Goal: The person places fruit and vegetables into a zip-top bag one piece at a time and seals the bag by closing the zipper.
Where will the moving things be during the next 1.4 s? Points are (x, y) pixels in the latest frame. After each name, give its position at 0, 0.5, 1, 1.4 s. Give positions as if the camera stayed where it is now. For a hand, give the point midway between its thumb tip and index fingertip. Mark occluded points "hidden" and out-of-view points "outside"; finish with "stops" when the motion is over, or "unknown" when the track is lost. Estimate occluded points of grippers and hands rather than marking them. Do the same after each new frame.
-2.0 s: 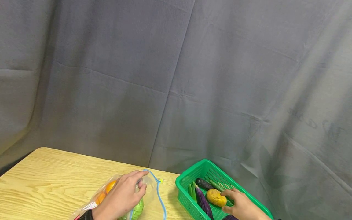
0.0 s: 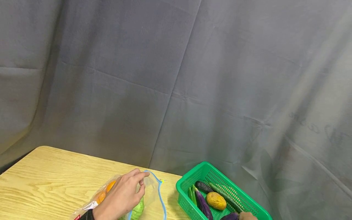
long dark cucumber: (233, 205) (237, 208) (239, 209) (224, 205)

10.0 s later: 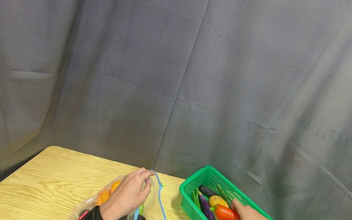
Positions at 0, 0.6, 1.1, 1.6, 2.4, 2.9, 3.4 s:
red pepper: hidden (195, 207) (171, 205) (155, 206) hidden hidden (118, 200)

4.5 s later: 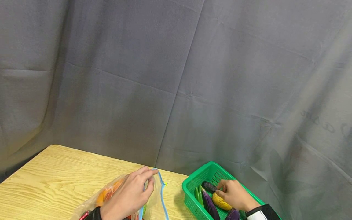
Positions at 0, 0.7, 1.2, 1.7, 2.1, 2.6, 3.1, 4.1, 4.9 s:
slender purple eggplant: (210, 206) (210, 206) (209, 204) (210, 203) (216, 199) (219, 197) (212, 201) (168, 206) hidden
right hand: (213, 187) (210, 198) (212, 206) (212, 206) (216, 198) (218, 195) (212, 197) (173, 200) (148, 197)

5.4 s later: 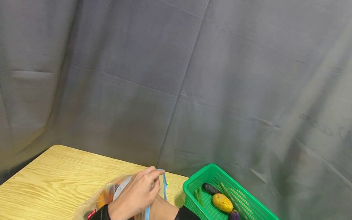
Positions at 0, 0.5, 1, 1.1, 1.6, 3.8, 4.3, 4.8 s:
plump purple eggplant: (235, 216) (235, 216) (235, 216) (235, 216) hidden hidden hidden (218, 205)
right hand: (142, 205) (141, 201) (161, 201) (170, 200) (200, 201) unknown

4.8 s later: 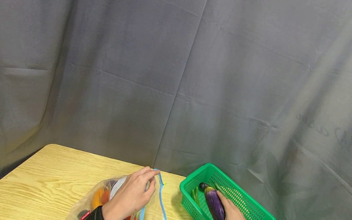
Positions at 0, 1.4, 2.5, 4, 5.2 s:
plump purple eggplant: (215, 205) (169, 212) (137, 205) (103, 199) (103, 200)
right hand: (212, 200) (170, 205) (141, 195) (141, 201) (207, 191)

